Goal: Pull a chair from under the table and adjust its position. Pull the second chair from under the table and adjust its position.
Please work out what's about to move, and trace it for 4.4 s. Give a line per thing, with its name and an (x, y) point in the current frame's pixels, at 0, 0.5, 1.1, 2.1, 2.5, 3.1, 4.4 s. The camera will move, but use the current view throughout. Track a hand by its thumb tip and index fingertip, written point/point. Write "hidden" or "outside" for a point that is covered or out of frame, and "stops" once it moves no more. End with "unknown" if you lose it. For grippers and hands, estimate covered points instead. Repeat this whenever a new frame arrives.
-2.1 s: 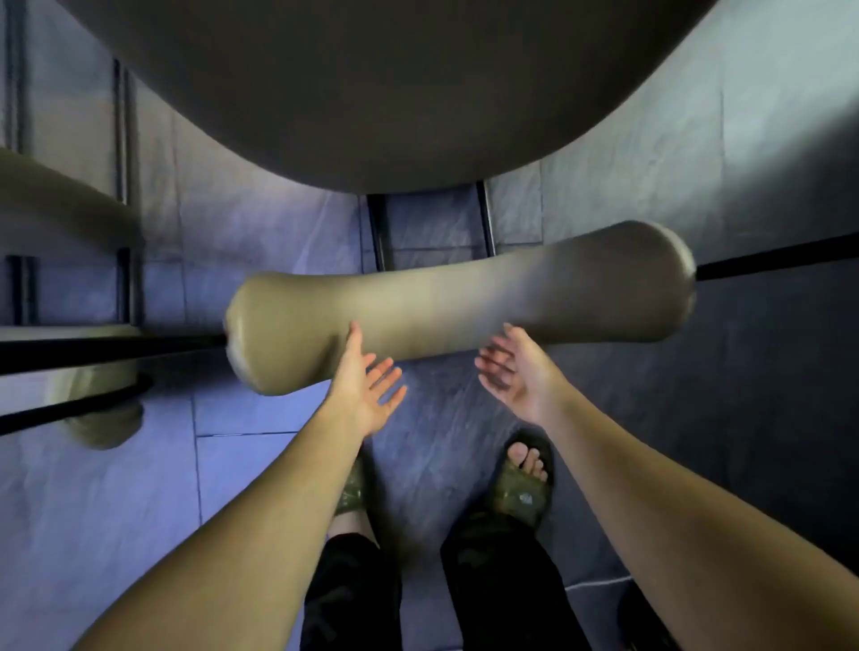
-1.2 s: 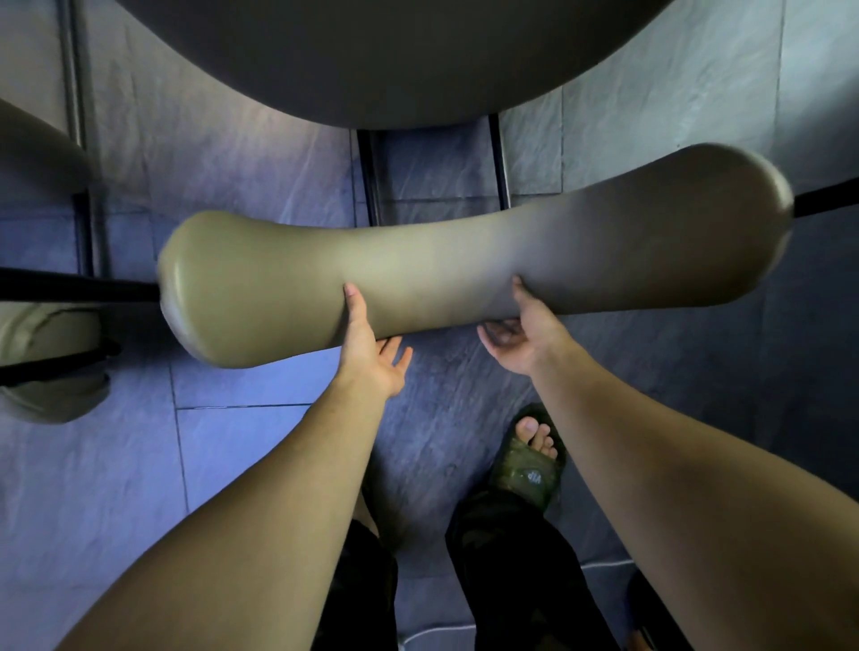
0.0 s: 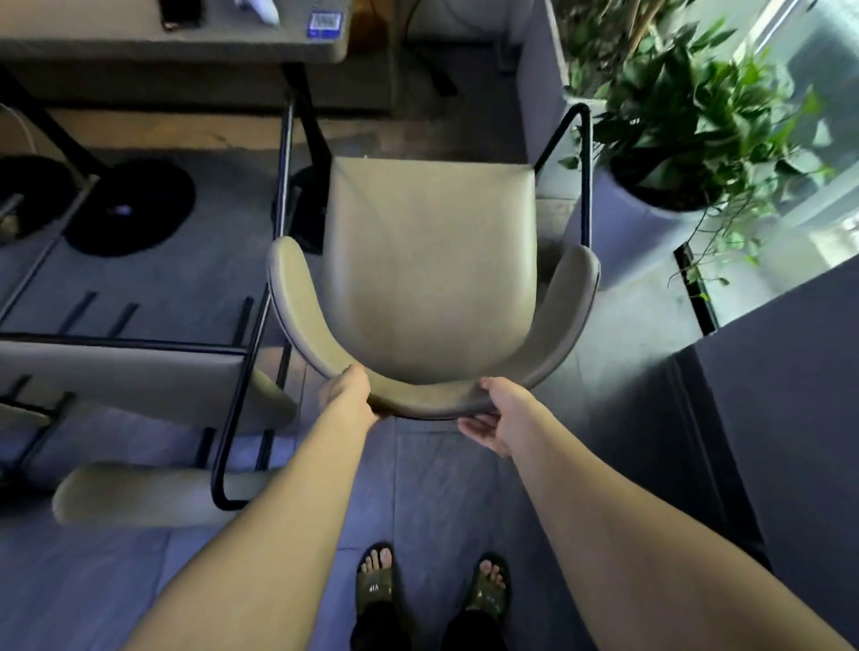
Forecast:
beige padded chair with black metal frame: (432, 289) (432, 286) (432, 258) (430, 255) (431, 253) (428, 262) (428, 262)
beige padded chair with black metal frame: (134, 396) (134, 396) (134, 396) (134, 396) (134, 396) (134, 396) (238, 426)
left hand: (367, 363)/(360, 374) (367, 337)/(355, 348) (371, 285)/(359, 294) (371, 269)/(364, 282) (367, 258)/(367, 286) (73, 417)/(75, 426) (170, 489)/(189, 500)
right hand: (474, 381)/(476, 396) (470, 358)/(481, 374) (469, 300)/(476, 314) (474, 294)/(483, 303) (466, 264)/(473, 312) (127, 411)/(126, 422) (237, 493)/(230, 509)

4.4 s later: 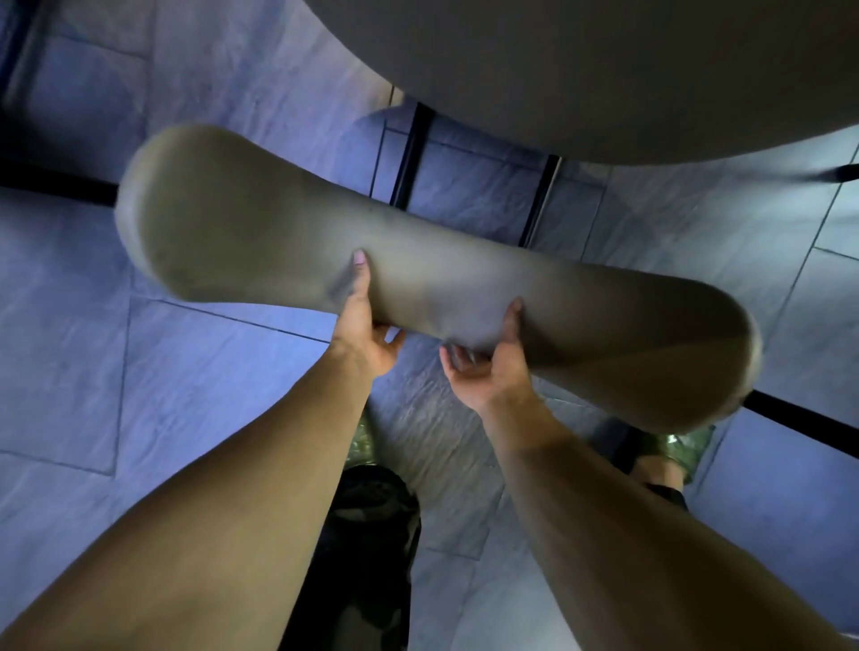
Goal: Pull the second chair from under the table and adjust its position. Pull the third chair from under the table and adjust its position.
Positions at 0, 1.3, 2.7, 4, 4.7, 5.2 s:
beige padded chair with black metal frame: (537, 134) hidden outside outside outside outside

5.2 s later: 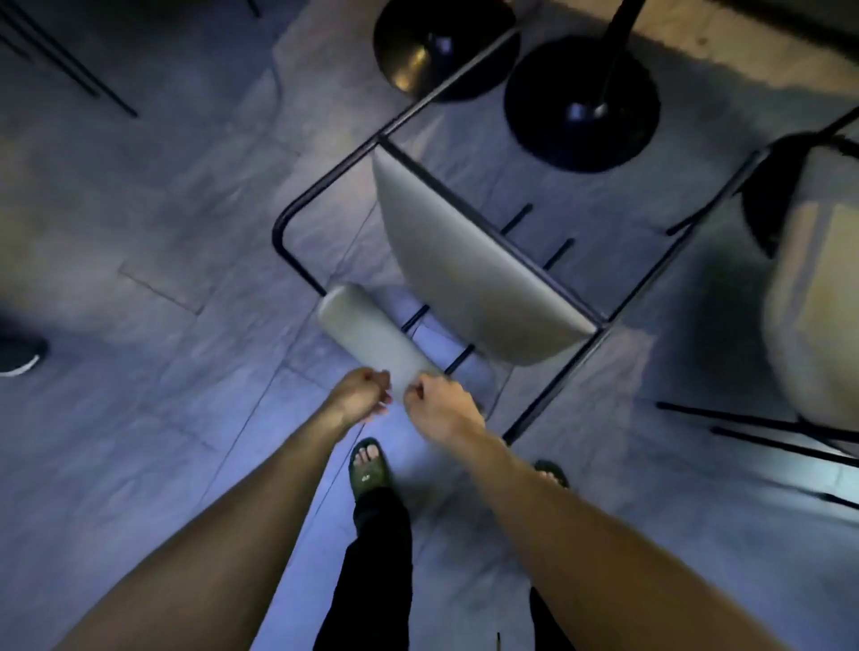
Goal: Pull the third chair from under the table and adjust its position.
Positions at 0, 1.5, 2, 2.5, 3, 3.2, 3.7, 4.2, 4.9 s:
beige padded chair with black metal frame: (463, 289) (464, 337) (474, 331) (512, 281) (553, 235) (561, 238) (580, 196) (587, 168) (609, 134)
left hand: (382, 371)/(386, 389) (380, 348)/(376, 360) (373, 344)/(371, 356) (396, 326)/(393, 339) (437, 328)/(429, 355) (455, 324)/(447, 352) (493, 254)/(480, 267) (516, 199)/(496, 215) (531, 139)/(506, 156)
right hand: (408, 389)/(410, 396) (411, 386)/(395, 394) (415, 391)/(395, 400) (461, 380)/(437, 392) (530, 379)/(514, 394) (564, 373)/(547, 388) (594, 300)/(575, 310) (618, 255)/(603, 259) (625, 190)/(615, 217)

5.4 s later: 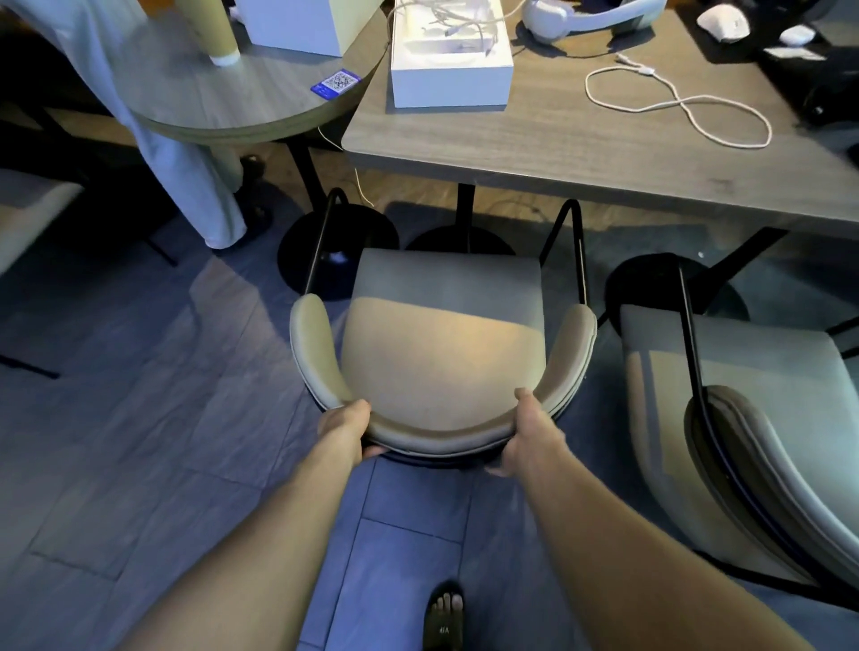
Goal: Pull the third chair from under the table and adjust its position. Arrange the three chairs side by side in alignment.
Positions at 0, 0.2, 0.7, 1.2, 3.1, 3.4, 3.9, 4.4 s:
beige padded chair with black metal frame: (752, 436) (752, 436) (752, 436) (752, 436) (752, 436) (732, 434) (746, 446) (733, 433)
beige padded chair with black metal frame: (446, 362) (442, 362) (457, 371) (461, 372) (436, 361) stops
left hand: (373, 406)/(365, 410) (372, 408)/(363, 412) (380, 397)/(371, 407) (388, 407)/(382, 411) outside/(789, 520) outside/(775, 495) (807, 493)/(733, 474) (731, 450)/(665, 436)
right hand: (502, 386)/(521, 417) (509, 396)/(528, 407) (516, 419)/(533, 427) (528, 425)/(545, 429) outside outside outside outside

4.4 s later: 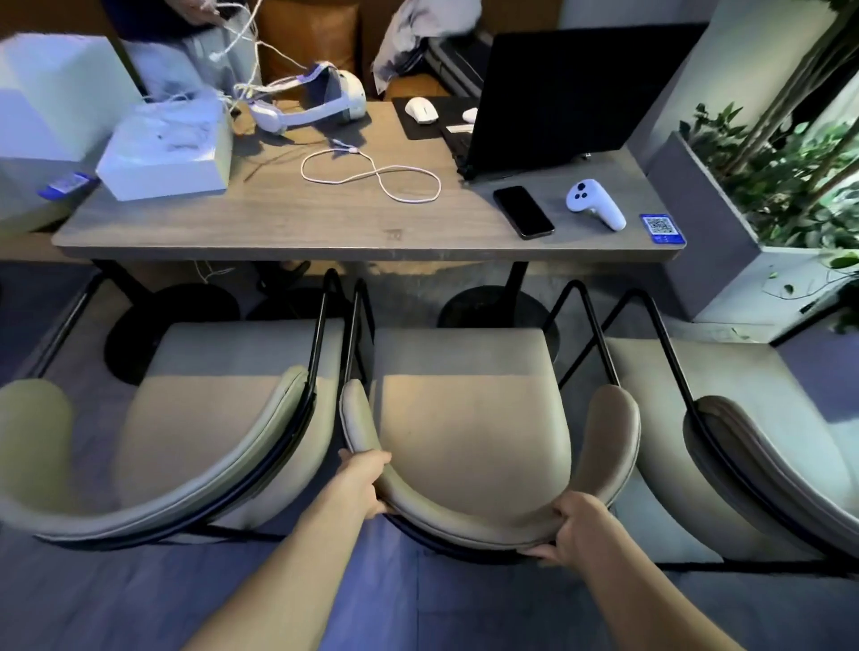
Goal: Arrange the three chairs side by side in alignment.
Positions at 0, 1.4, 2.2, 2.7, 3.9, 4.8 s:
beige padded chair with black metal frame: (476, 436) (439, 434) (418, 442) (428, 434) (439, 435) (446, 429)
beige padded chair with black metal frame: (208, 430) (208, 430) (207, 437) (208, 441) (208, 438) (195, 394)
left hand: (392, 455)/(360, 455) (258, 424)/(246, 419) (252, 470)/(266, 422) (257, 476)/(269, 431) (260, 468)/(267, 438) (512, 528)/(500, 548)
right hand: (534, 509)/(546, 521) (394, 461)/(437, 450) (304, 438)/(336, 424) (307, 437)/(336, 431) (305, 444)/(340, 437) (773, 529)/(759, 543)

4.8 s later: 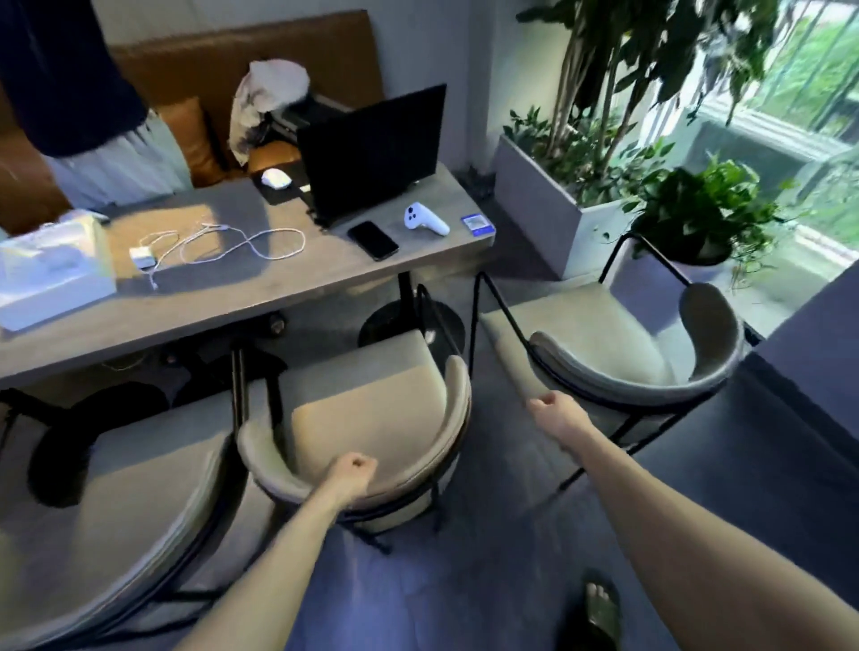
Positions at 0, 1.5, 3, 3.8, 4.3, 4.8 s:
beige padded chair with black metal frame: (604, 349) (562, 378) (523, 383) (523, 385) (536, 378) (539, 379)
left hand: (387, 459)/(382, 474) (588, 381)/(565, 382) (541, 382)/(524, 389) (532, 377)/(514, 391) (463, 409)/(441, 396) (462, 409)/(445, 397)
right hand: (536, 398)/(536, 410) (706, 371)/(745, 347) (652, 369)/(686, 343) (645, 377)/(687, 352) (526, 395)/(524, 387) (526, 395)/(526, 396)

